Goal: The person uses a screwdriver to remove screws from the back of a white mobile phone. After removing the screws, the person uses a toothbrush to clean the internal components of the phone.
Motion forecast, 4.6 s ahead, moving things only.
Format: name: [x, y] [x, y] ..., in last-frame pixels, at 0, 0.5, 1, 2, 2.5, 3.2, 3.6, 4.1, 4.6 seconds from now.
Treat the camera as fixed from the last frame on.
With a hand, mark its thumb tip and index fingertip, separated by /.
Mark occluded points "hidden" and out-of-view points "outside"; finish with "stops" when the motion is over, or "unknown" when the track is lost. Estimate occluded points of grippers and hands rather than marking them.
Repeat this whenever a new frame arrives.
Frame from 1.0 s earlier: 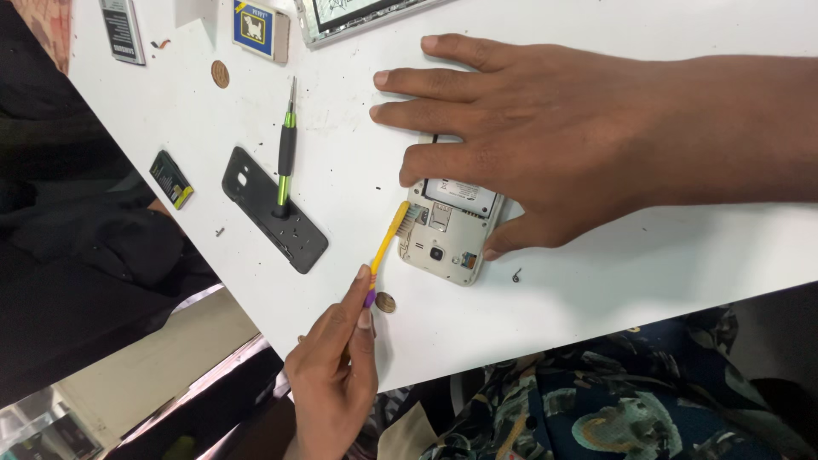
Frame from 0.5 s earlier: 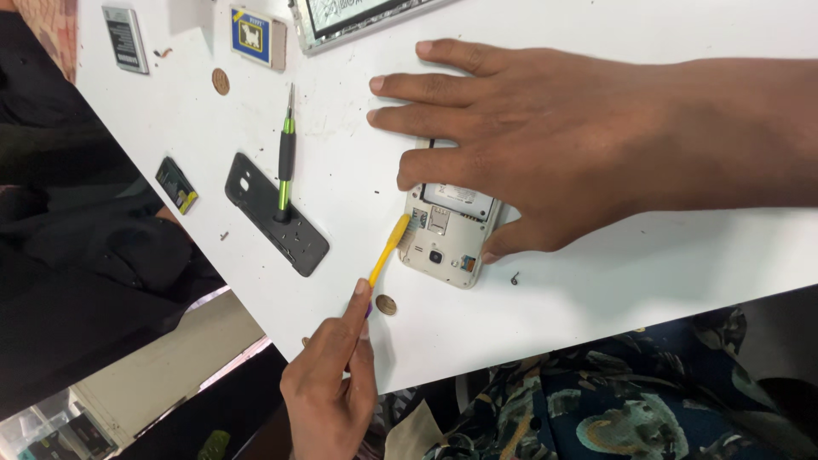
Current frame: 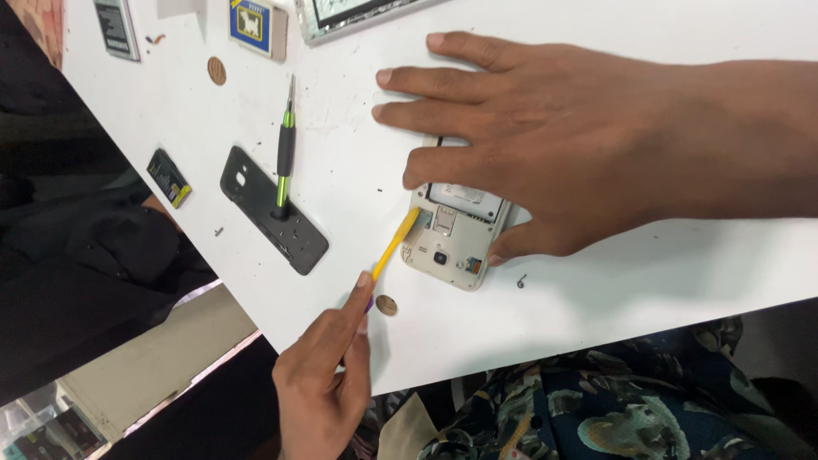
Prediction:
yellow and purple toothbrush: [381, 264] [375, 264] [379, 271] [353, 278] [387, 257] [342, 253] [383, 265] [344, 252] [366, 246]
white phone with open back: [461, 212] [457, 213] [449, 212] [412, 201] [406, 161] [411, 158] [413, 157] [415, 153] [411, 150]
left hand: [353, 331]/[361, 274] [346, 329]/[351, 274] [356, 324]/[357, 282] [333, 308]/[334, 298] [371, 301]/[370, 268] [330, 297]/[326, 265] [363, 309]/[364, 277] [332, 291]/[324, 264] [360, 295]/[352, 257]
right hand: [505, 259]/[416, 177] [498, 261]/[414, 184] [500, 257]/[416, 180] [449, 260]/[375, 169] [434, 218]/[383, 119] [439, 216]/[389, 120] [441, 214]/[390, 115] [446, 208]/[391, 111] [445, 206]/[385, 110]

